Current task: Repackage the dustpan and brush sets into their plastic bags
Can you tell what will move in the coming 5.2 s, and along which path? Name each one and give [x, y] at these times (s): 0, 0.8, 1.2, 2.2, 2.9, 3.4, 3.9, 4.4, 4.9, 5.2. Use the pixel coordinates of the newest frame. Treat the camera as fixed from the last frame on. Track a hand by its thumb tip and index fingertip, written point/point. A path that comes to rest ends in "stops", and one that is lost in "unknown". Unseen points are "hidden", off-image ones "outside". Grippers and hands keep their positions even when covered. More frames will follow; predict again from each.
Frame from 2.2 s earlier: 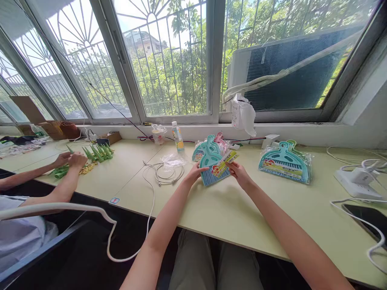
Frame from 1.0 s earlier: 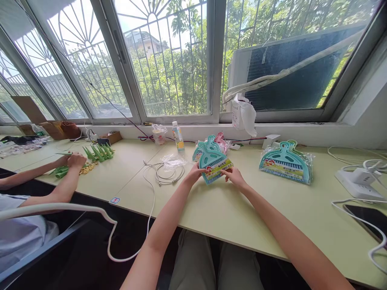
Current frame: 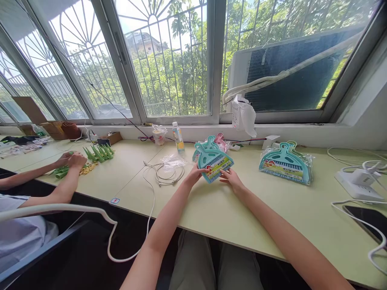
clear plastic bag: [174, 162] [174, 162] [174, 162] [169, 159] [176, 159] [180, 151] [195, 148] [203, 149] stops
left hand: [211, 171]/[209, 159] [212, 172]/[210, 159] [212, 172]/[210, 159] [185, 167]/[186, 161] [190, 164]/[189, 167] [183, 165]/[188, 157] [192, 163]/[199, 156] [199, 159]/[201, 158] [189, 156]/[188, 152] [193, 155]/[193, 153]

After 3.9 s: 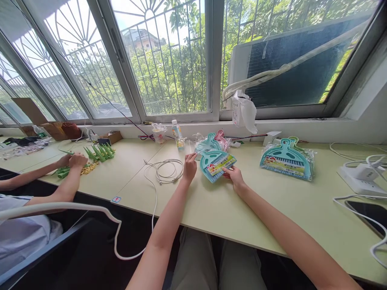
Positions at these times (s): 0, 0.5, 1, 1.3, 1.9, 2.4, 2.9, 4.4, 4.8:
clear plastic bag: [195, 146] [202, 147] [201, 146] [201, 147] [208, 149] [210, 150] stops
left hand: [192, 161]/[199, 154] [199, 157]/[201, 156] [189, 154]/[188, 150] [193, 153]/[193, 151] [206, 160]/[207, 157] [209, 162]/[207, 159] [210, 164]/[207, 157] stops

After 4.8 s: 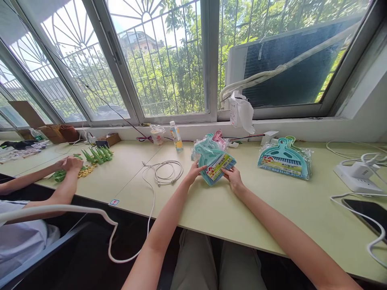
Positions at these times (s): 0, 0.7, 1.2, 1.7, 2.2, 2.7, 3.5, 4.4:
teal dustpan and brush set: [215, 164] [218, 160] [217, 161] [215, 165] [216, 166] [216, 165] [209, 170] [208, 173]
yellow printed label card: [220, 167] [222, 163] [222, 164] [220, 167] [220, 168] [221, 167] [214, 171] [213, 173]
clear plastic bag: [208, 153] [210, 153] [209, 154] [209, 158] [210, 160] [211, 161] [205, 168] [203, 171]
left hand: [209, 165]/[205, 159] [211, 164]/[213, 163] [210, 164]/[204, 156] [209, 167]/[209, 168] [210, 172]/[211, 171] [211, 174]/[213, 172] [210, 170]/[215, 162] [209, 170]/[212, 163]
right hand: [220, 168]/[224, 166] [223, 165]/[227, 164] [222, 167]/[227, 164] [220, 168]/[225, 165] [221, 169]/[225, 166] [222, 168]/[226, 166] [215, 172]/[217, 167] [214, 171]/[215, 168]

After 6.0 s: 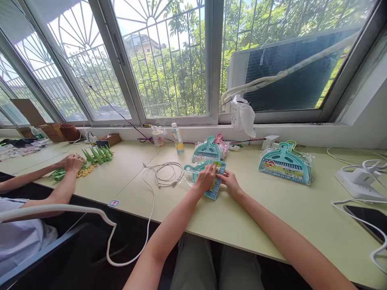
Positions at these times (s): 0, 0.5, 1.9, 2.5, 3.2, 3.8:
teal dustpan and brush set: [209, 176] [206, 179] [222, 161] [224, 159] [225, 159] [220, 161]
yellow printed label card: [215, 176] [213, 180] [225, 165] [228, 163] [229, 163] [224, 165]
clear plastic bag: [203, 175] [199, 178] [218, 159] [221, 158] [224, 160] [220, 162]
left hand: [211, 173]/[216, 167] [212, 169]/[213, 166] [212, 168]/[211, 166] [209, 163]/[202, 157] [225, 175]/[228, 172] [212, 164]/[212, 164]
right hand: [215, 175]/[217, 171] [214, 176]/[214, 172] [229, 165]/[231, 164] [232, 165]/[234, 163] [233, 165]/[236, 164] [227, 166]/[229, 164]

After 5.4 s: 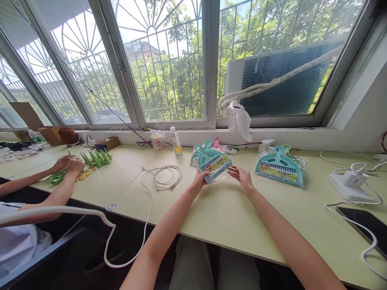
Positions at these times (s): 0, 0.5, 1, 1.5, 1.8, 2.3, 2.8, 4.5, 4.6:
right hand: [236, 165]/[233, 167] [228, 171]/[225, 165] [228, 169]/[225, 170] [230, 167]/[226, 166] [229, 167]/[226, 163] [227, 172]/[226, 170] [228, 171]/[228, 169] [221, 174]/[226, 170] [221, 174]/[225, 170]

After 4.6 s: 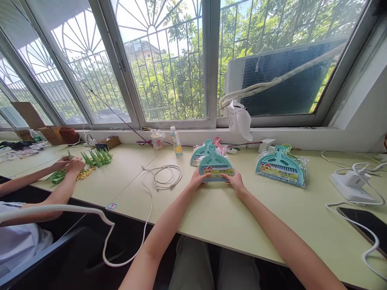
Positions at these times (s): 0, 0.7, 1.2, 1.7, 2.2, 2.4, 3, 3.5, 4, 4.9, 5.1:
left hand: [213, 174]/[208, 165] [210, 170]/[207, 169] [209, 170]/[206, 171] [208, 169]/[205, 170] [208, 170]/[208, 168] [207, 170]/[207, 169] stops
right hand: [221, 174]/[225, 170] [223, 173]/[225, 169] [226, 172]/[227, 169] [227, 170]/[227, 167] [229, 170]/[230, 167] [228, 170]/[228, 168] [226, 171]/[226, 169] [225, 171]/[226, 169] [225, 171]/[227, 169] [221, 172]/[227, 171] [221, 172]/[225, 170]

